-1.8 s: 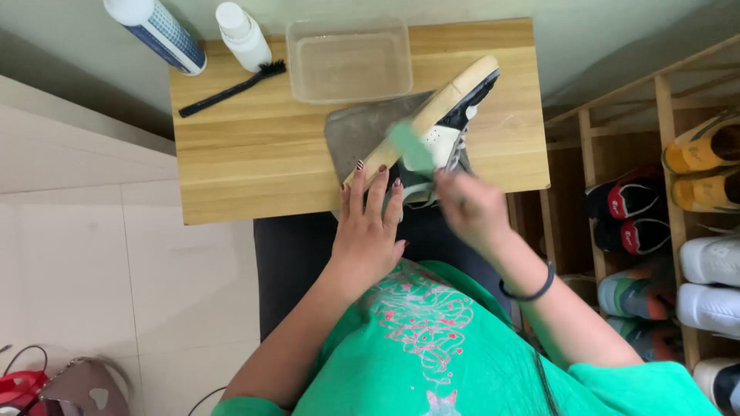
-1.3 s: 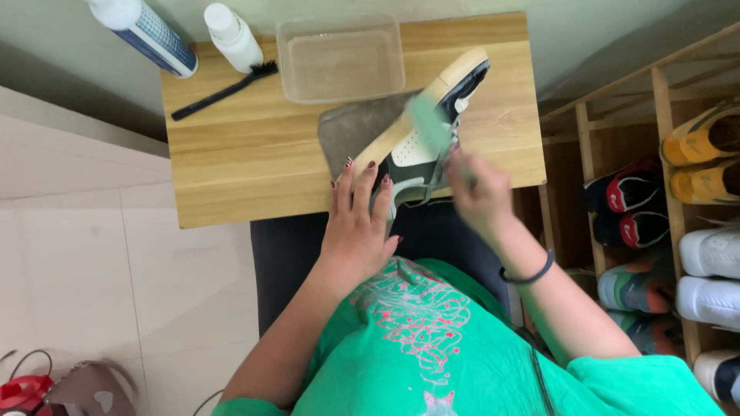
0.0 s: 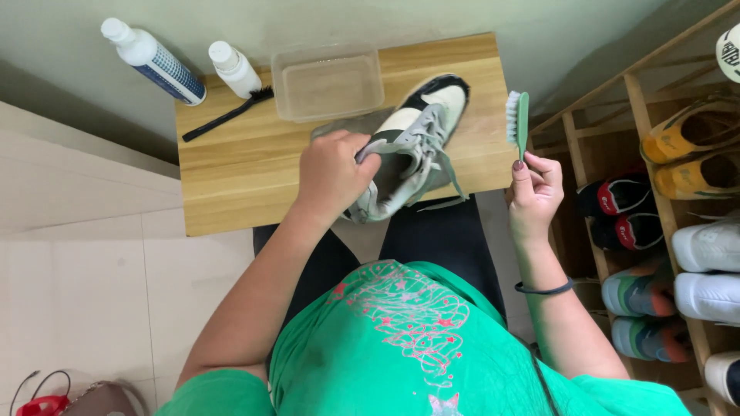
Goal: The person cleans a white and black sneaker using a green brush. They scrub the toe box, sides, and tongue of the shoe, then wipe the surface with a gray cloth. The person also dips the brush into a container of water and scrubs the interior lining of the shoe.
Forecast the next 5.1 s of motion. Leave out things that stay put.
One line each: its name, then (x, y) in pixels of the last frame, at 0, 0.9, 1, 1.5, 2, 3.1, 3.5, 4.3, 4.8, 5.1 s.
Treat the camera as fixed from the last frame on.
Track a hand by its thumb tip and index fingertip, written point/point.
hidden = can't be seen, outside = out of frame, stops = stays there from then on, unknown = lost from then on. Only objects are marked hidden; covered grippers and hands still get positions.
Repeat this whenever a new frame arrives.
white and black sneaker: (407, 148) (395, 156) (396, 154) (399, 160) (397, 165) (392, 149) (394, 148) (385, 158) (375, 166) (373, 165)
green brush: (520, 125) (493, 122) (501, 123) (523, 122) (520, 121) (451, 126) (438, 143) (496, 125) (504, 127) (502, 128)
left hand: (374, 156)/(369, 146) (409, 168)/(418, 151) (415, 158)/(421, 150) (425, 149)/(433, 118) (440, 125)/(449, 106) (398, 162)/(398, 167) (399, 159)/(400, 166) (360, 145)/(368, 112) (341, 156)/(344, 153) (346, 172)/(345, 173)
right hand: (520, 163)/(525, 157) (498, 158)/(505, 151) (505, 160)/(512, 153) (525, 159)/(532, 153) (525, 157)/(526, 158) (454, 160)/(457, 152) (450, 172)/(452, 163) (505, 161)/(511, 157) (511, 165)/(519, 160) (508, 165)/(516, 160)

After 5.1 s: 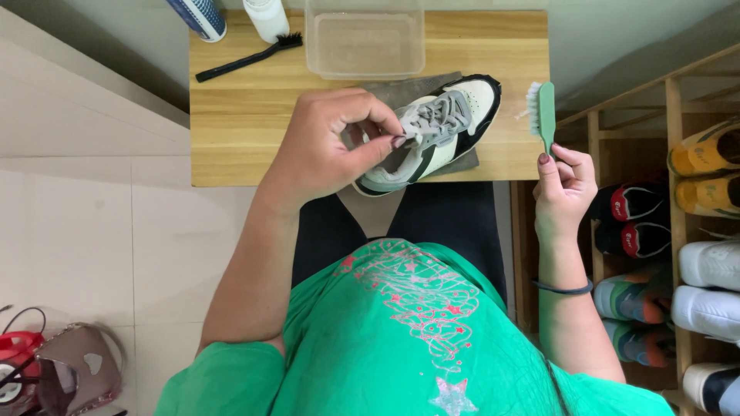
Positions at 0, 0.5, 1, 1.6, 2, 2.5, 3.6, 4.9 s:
green brush: (546, 117) (538, 115) (543, 109) (464, 159) (494, 150) (521, 99) (499, 87) (524, 84)
left hand: (396, 138)/(396, 140) (397, 165)/(398, 170) (386, 145)/(385, 148) (414, 173)/(397, 167) (419, 157)/(403, 156) (417, 158)/(403, 164) (415, 153)/(402, 159) (418, 153)/(425, 151)
right hand: (545, 157)/(553, 153) (539, 152)/(547, 146) (543, 148)/(551, 141) (473, 190)/(480, 179) (498, 181)/(500, 175) (522, 134)/(527, 128) (517, 117)/(513, 108) (536, 118)/(538, 107)

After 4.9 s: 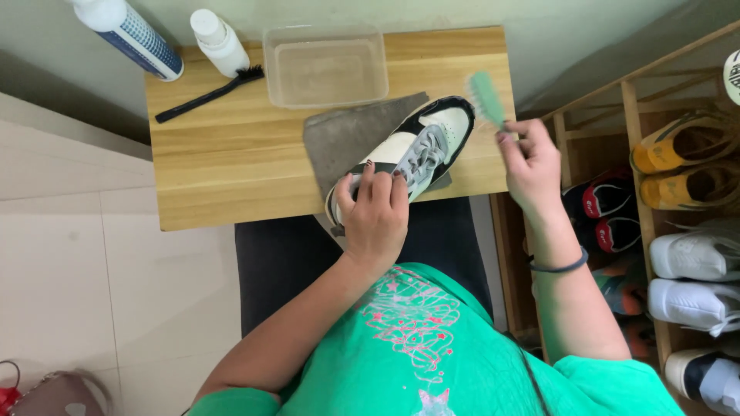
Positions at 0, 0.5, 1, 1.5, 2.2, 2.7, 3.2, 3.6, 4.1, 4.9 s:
green brush: (489, 103) (480, 109) (470, 119) (465, 125) (461, 126) (460, 126) (472, 119) (461, 129) (459, 135) (469, 112)
left hand: (392, 181)/(398, 179) (396, 188)/(399, 185) (396, 192)/(401, 189) (394, 192)/(390, 170) (395, 192)/(387, 167) stops
right hand: (504, 135)/(505, 124) (499, 140)/(501, 126) (488, 149)/(489, 136) (474, 158)/(479, 151) (471, 158)/(475, 156) (469, 159)/(475, 156) (475, 153)/(480, 145) (464, 162)/(473, 157) (466, 169)/(474, 164) (472, 146)/(479, 143)

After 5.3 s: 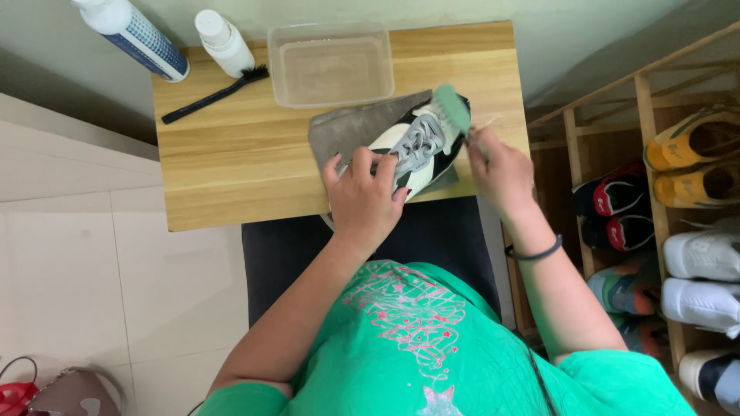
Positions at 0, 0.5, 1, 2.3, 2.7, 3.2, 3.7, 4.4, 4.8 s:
green brush: (456, 112) (470, 124) (478, 132) (490, 78) (484, 92) (492, 92) (487, 92) (500, 111) (467, 118)
right hand: (467, 145)/(476, 148) (479, 156)/(482, 151) (485, 166)/(491, 158) (519, 98)/(517, 87) (503, 106)/(502, 99) (513, 113)/(512, 103) (501, 123)/(505, 110) (510, 142)/(512, 135) (473, 149)/(479, 143)

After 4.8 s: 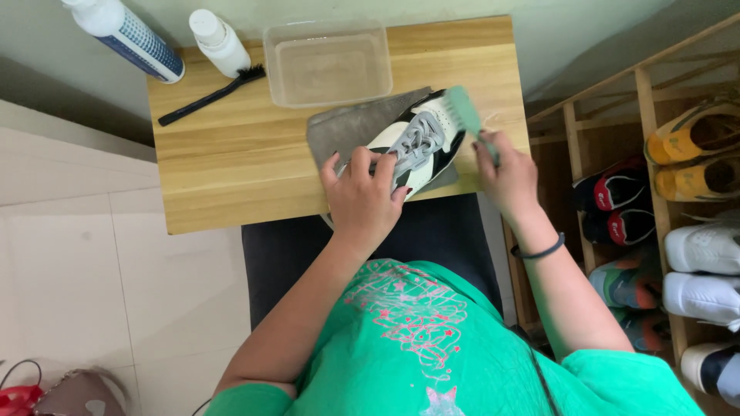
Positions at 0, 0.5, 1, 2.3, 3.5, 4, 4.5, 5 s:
white and black sneaker: (401, 148) (402, 147) (402, 149) (398, 162) (390, 163) (392, 156) stops
green brush: (466, 114) (474, 126) (472, 132) (462, 147) (326, 70) (360, 59) (380, 56) (388, 66)
left hand: (401, 189)/(391, 162) (400, 189)/(390, 162) (403, 188)/(391, 161) (385, 224)/(333, 168) (378, 220)/(337, 165) (376, 214)/(340, 168) stops
right hand: (472, 146)/(478, 140) (481, 161)/(488, 152) (480, 167)/(484, 158) (481, 184)/(481, 172) (348, 72)/(344, 63) (385, 66)/(382, 59) (409, 66)/(405, 54) (416, 75)/(414, 63)

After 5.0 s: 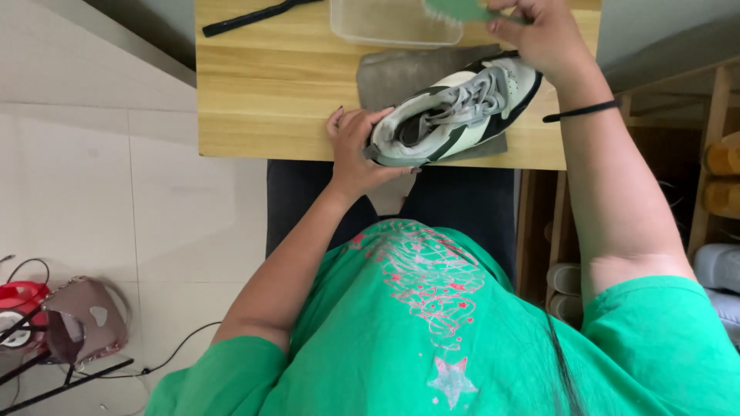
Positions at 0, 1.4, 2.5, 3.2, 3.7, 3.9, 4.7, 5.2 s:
white and black sneaker: (451, 113) (449, 123) (449, 120) (503, 79) (516, 79) (516, 86) (511, 78) (517, 79)
green brush: (460, 9) (418, 114) (400, 122) (542, 92) (508, 165) (490, 160) stops
left hand: (420, 174)/(393, 114) (419, 173)/(392, 115) (416, 175)/(393, 114) (478, 141)/(456, 104) (467, 122)/(472, 116) (472, 126)/(476, 120) (460, 122)/(465, 108) (467, 124)/(472, 111)
right hand: (489, 25)/(490, 10) (443, 91)/(434, 80) (426, 88)/(417, 87) (560, 139)/(541, 158) (506, 214)/(509, 183) (488, 210)/(493, 178) (495, 202)/(494, 173) (502, 204)/(499, 175)

